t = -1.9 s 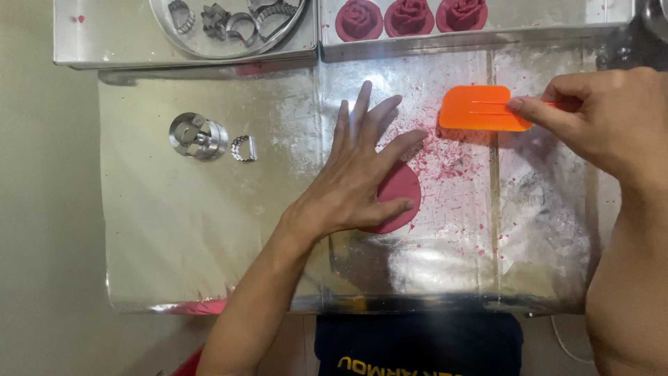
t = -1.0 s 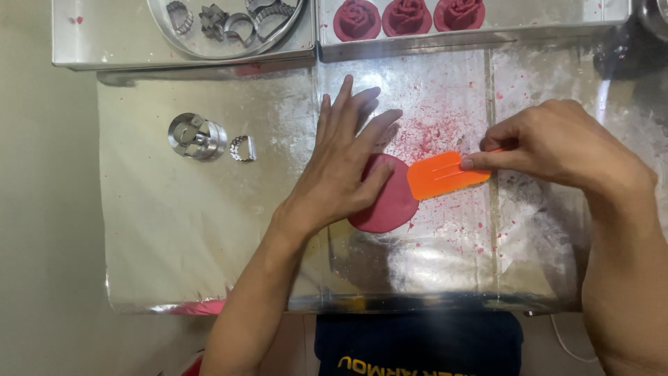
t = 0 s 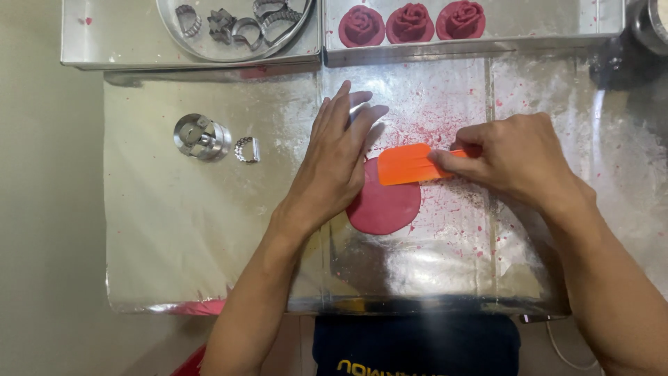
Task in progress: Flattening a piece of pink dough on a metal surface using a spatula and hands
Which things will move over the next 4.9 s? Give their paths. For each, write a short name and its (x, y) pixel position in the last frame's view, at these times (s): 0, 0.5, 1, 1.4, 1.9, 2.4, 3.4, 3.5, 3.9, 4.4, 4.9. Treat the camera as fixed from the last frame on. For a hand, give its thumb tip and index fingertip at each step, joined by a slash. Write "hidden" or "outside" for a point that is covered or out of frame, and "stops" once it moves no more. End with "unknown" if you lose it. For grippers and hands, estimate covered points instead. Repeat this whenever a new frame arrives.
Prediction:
orange plastic spatula: (451, 159) (438, 170) (422, 183) (415, 184) (414, 197) (450, 200) (464, 197) (461, 206) (449, 196) (509, 164) (467, 142)
left hand: (374, 133)/(384, 115) (365, 130)/(375, 109) (359, 127)/(369, 105) (360, 126)/(369, 106) (361, 128)/(370, 110) (368, 136)/(373, 111) (354, 223)/(369, 120) (346, 219)/(365, 126) (367, 195)/(362, 103) (377, 178)/(412, 149) (361, 173)/(402, 150)
right hand: (437, 156)/(485, 164) (420, 167)/(466, 177) (403, 183)/(447, 183) (397, 181)/(443, 187) (397, 200)/(438, 195) (433, 205)/(477, 200) (453, 205)/(492, 202) (453, 215)/(478, 211) (441, 199)/(479, 196) (503, 166)/(522, 181) (467, 140)/(491, 155)

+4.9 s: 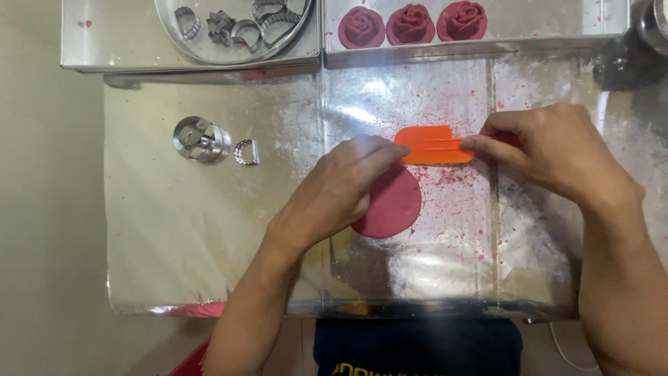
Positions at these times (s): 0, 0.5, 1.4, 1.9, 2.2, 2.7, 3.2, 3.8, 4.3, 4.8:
orange plastic spatula: (470, 144) (463, 147) (490, 184) (484, 148) (444, 143) (438, 139) (434, 153) (436, 162) (428, 162) (427, 162)
left hand: (362, 176)/(403, 153) (365, 172)/(390, 160) (376, 162)/(393, 147) (370, 167)/(395, 147) (383, 159)/(392, 142) (366, 149)/(385, 129) (349, 157)/(378, 130) (361, 153)/(387, 130) (345, 156)/(370, 127) (347, 160)/(372, 133)
right hand: (470, 143)/(493, 157) (465, 147)/(494, 159) (488, 186)/(520, 198) (488, 148)/(508, 163) (445, 139)/(465, 145) (436, 130)/(445, 127) (437, 151)/(440, 145) (443, 170)/(437, 154) (432, 170)/(421, 153) (432, 175)/(416, 153)

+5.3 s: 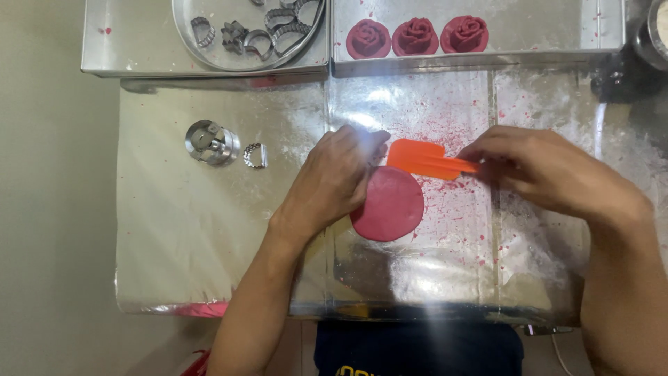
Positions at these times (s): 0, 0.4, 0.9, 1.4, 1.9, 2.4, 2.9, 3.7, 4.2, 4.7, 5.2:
orange plastic spatula: (457, 165) (554, 118) (558, 140) (566, 140) stops
flat pink dough disc: (386, 204) (386, 204) (386, 204) (393, 207) (388, 212) (406, 187) (391, 193) (391, 197) (391, 201) (404, 177) (412, 186)
left hand: (374, 158)/(385, 141) (388, 184)/(405, 170) (389, 182)/(403, 174) (408, 194)/(415, 175) (381, 197)/(396, 185) (390, 191)/(392, 178) (379, 200)/(371, 186) (386, 174)/(381, 164) (384, 184)/(388, 164) (393, 172)/(390, 147) (404, 179)/(406, 152)
right hand: (478, 179)/(462, 161) (575, 127)/(564, 118) (574, 132)/(583, 136) (402, 213)/(397, 179) (409, 212)/(411, 204) (428, 197)/(424, 186) (423, 220)/(418, 203) (412, 190)/(410, 168) (412, 188)/(402, 177) (418, 189)/(413, 153) (432, 186)/(420, 156)

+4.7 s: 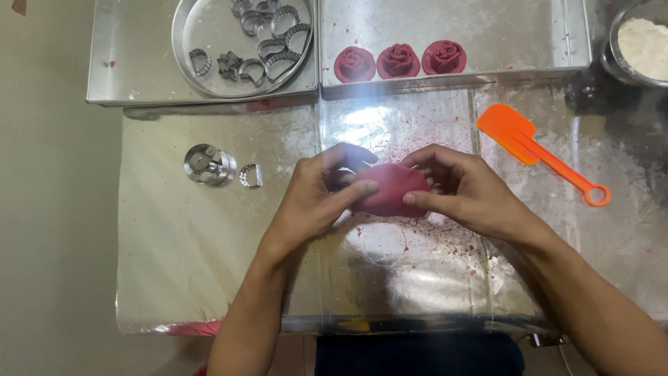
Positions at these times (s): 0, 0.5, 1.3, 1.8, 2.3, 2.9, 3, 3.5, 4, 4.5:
left hand: (378, 186)/(374, 163) (388, 194)/(389, 168) (384, 192)/(386, 184) (385, 191)/(388, 176) (386, 187)/(389, 172) (385, 177)/(395, 172) (387, 177)/(397, 174) (376, 175)/(387, 174) (368, 176)/(386, 164) (379, 181)/(386, 169)
right hand: (405, 202)/(398, 167) (418, 199)/(406, 171) (405, 198)/(402, 191) (414, 194)/(409, 189) (411, 196)/(404, 188) (409, 199)/(399, 188) (408, 201)/(399, 190) (407, 202)/(397, 192) (410, 194)/(401, 188) (409, 193)/(401, 188)

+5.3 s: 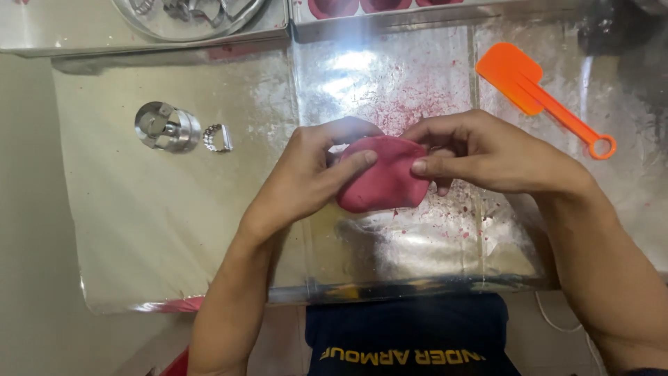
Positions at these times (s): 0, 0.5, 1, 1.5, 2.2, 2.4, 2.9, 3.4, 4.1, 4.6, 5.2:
flat pink dough disc: (382, 173) (369, 167) (367, 166) (368, 176) (367, 154) (368, 156) (365, 156) (366, 157) stops
left hand: (375, 151)/(387, 138) (356, 153)/(366, 141) (353, 143)/(357, 133) (366, 156)/(363, 143) (377, 166)/(372, 129) (376, 169)/(368, 139) (367, 165)/(360, 140) (348, 159)/(352, 148) (347, 161)/(342, 135) (349, 168)/(342, 136) (382, 173)/(355, 129)
right hand: (415, 171)/(390, 161) (396, 155)/(387, 140) (395, 146)/(384, 136) (396, 160)/(395, 140) (378, 183)/(383, 142) (382, 184)/(386, 149) (385, 180)/(387, 152) (388, 179)/(390, 153) (400, 177)/(403, 159) (399, 179)/(404, 165) (394, 183)/(396, 167)

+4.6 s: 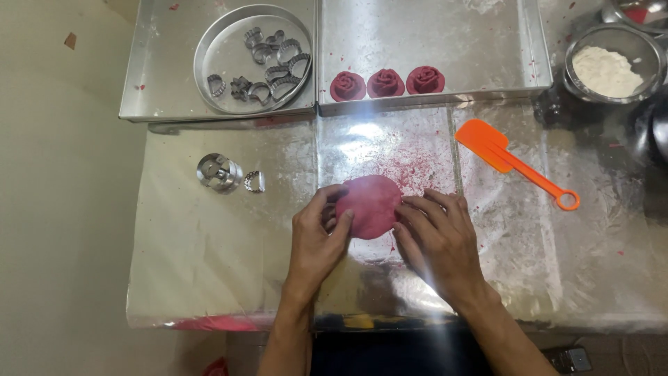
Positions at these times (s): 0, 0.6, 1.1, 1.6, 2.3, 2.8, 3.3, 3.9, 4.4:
left hand: (353, 211)/(348, 186) (378, 215)/(359, 181) (375, 217)/(342, 176) (397, 229)/(368, 175) (371, 212)/(360, 175) (373, 215)/(365, 182) (373, 215)/(367, 186) stops
right hand: (394, 223)/(398, 211) (389, 226)/(391, 212) (395, 225)/(394, 212) (397, 221)/(399, 223) (382, 235)/(407, 193) (441, 192)/(434, 177) (435, 191)/(425, 178) (427, 193)/(412, 184) (420, 196)/(412, 179)

